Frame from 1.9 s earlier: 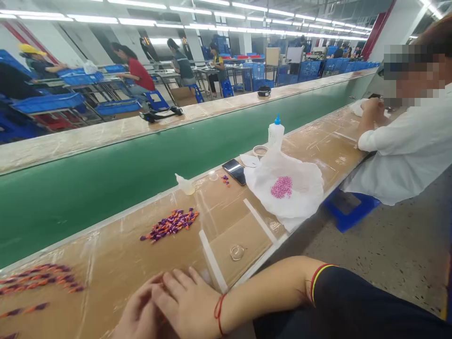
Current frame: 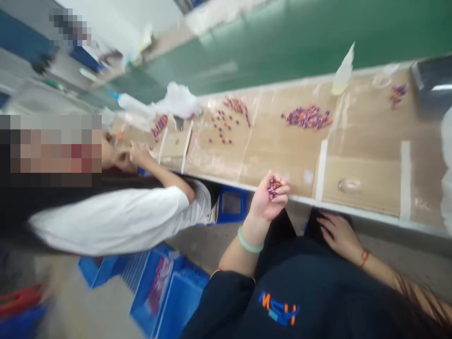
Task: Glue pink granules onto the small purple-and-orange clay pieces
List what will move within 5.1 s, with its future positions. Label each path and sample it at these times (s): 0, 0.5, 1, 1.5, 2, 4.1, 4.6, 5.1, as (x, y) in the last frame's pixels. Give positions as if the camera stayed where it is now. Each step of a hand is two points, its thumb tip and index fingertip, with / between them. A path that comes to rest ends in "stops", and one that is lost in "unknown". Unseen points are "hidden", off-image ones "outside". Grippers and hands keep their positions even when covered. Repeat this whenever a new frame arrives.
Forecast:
handful of purple-and-orange clay pieces: (273, 189) (364, 147) hidden hidden hidden hidden hidden hidden
single purple-and-orange clay piece: hidden hidden hidden hidden hidden hidden (335, 185) (405, 216)
left hand: (275, 167)/(277, 178) (319, 61)/(317, 62) (308, 56)/(307, 49) (330, 117)/(325, 105) (323, 122)/(322, 125) unknown

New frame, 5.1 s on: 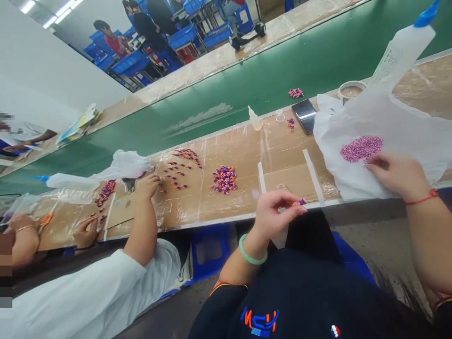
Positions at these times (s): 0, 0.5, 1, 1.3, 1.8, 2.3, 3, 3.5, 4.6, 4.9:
single purple-and-orange clay piece: (299, 202) (302, 208) (296, 206) (297, 208) (301, 209) (335, 191) (327, 200) (321, 207) (318, 205) (314, 203)
tiny pink granule: hidden hidden hidden hidden hidden (339, 191) (332, 197) (327, 202) hidden hidden
left hand: (310, 209)/(302, 205) (305, 210)/(303, 212) (298, 209)/(297, 210) (299, 210)/(298, 212) (302, 207)/(301, 212) (337, 194)/(339, 196) (326, 202)/(323, 208) (327, 198)/(321, 207) (315, 209)/(314, 216) (313, 207)/(310, 214)
right hand: (363, 161)/(370, 167) (371, 162)/(369, 164) (374, 161)/(372, 163) (371, 163)/(372, 165) (370, 161)/(371, 165) (345, 187)/(344, 195) (333, 199)/(333, 205) (332, 200)/(329, 208) (323, 205)/(324, 214) (319, 204)/(321, 212)

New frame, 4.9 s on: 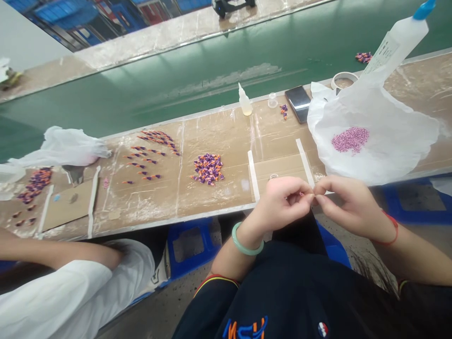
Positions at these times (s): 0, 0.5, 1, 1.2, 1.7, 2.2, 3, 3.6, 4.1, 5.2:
single purple-and-orange clay piece: (313, 193) (277, 194) (261, 192) (264, 191) (261, 186) (254, 192) (257, 190) (279, 192) stops
left hand: (312, 197)/(309, 204) (277, 188)/(276, 195) (262, 192)/(260, 193) (263, 193)/(261, 193) (259, 191)/(260, 189) (250, 197)/(249, 193) (252, 193)/(252, 191) (273, 198)/(273, 193) (276, 199)/(275, 193) (280, 197)/(276, 195)
right hand: (318, 195)/(320, 202) (309, 191)/(315, 198) (276, 178)/(282, 181) (275, 178)/(282, 181) (270, 177)/(279, 178) (277, 173)/(285, 174) (288, 163)/(292, 164) (279, 193)/(299, 194) (283, 193)/(298, 196) (284, 195)/(300, 193)

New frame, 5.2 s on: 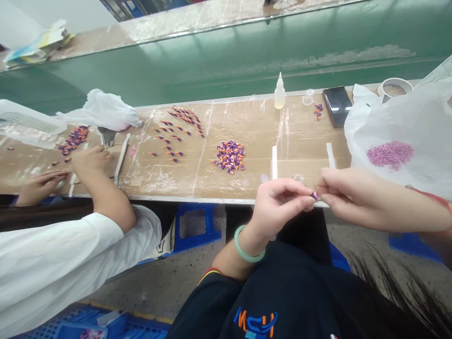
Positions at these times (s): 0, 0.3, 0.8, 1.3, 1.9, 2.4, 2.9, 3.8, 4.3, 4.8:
single purple-and-orange clay piece: (314, 195) (312, 191) (310, 199) (302, 207) (247, 181) (249, 184) (249, 183) hidden hidden hidden
white tissue paper: (364, 95) (364, 95) (364, 95) (364, 95) (369, 94) (395, 61) (372, 152) (297, 166) stops
left hand: (321, 202)/(312, 199) (319, 198)/(312, 194) (313, 205)/(310, 201) (305, 211)/(303, 210) (248, 184)/(249, 184) (246, 182)/(247, 182) (228, 187)/(228, 182) (263, 190)/(267, 190) stops
right hand: (320, 200)/(343, 202) (320, 189)/(326, 195) (319, 197)/(323, 207) (308, 208)/(312, 219) (374, 96)/(378, 95) (426, 46)/(430, 47) (388, 158)/(384, 157) (306, 172)/(313, 171) (309, 182)/(299, 180) (301, 181)/(298, 182)

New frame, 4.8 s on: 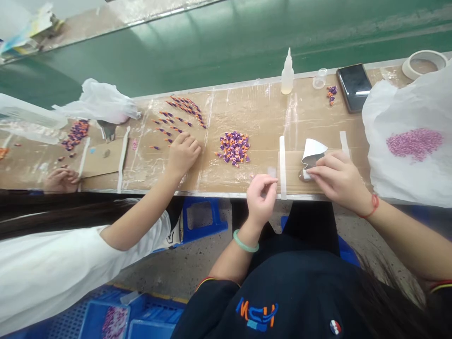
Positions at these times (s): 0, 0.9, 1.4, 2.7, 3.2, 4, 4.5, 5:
white tissue paper: (313, 155) (314, 157) (313, 161) (311, 159) (311, 165) (343, 144) (312, 171) (313, 167)
right hand: (312, 174)/(309, 175) (310, 168)/(317, 175) (318, 164)/(320, 170) (319, 167)/(319, 173) (312, 173)/(322, 177) (341, 151)/(341, 156) (316, 170)/(319, 175) (315, 169)/(323, 174)

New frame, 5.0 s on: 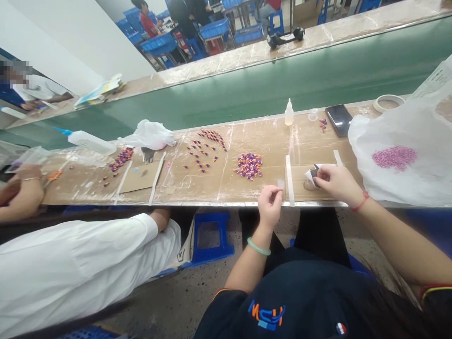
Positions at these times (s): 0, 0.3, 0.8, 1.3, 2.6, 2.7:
right hand: (315, 178)/(322, 182) (319, 175)/(321, 179) (323, 187)/(309, 185) (322, 185)/(309, 182) (314, 181)/(324, 184) (315, 180)/(322, 182)

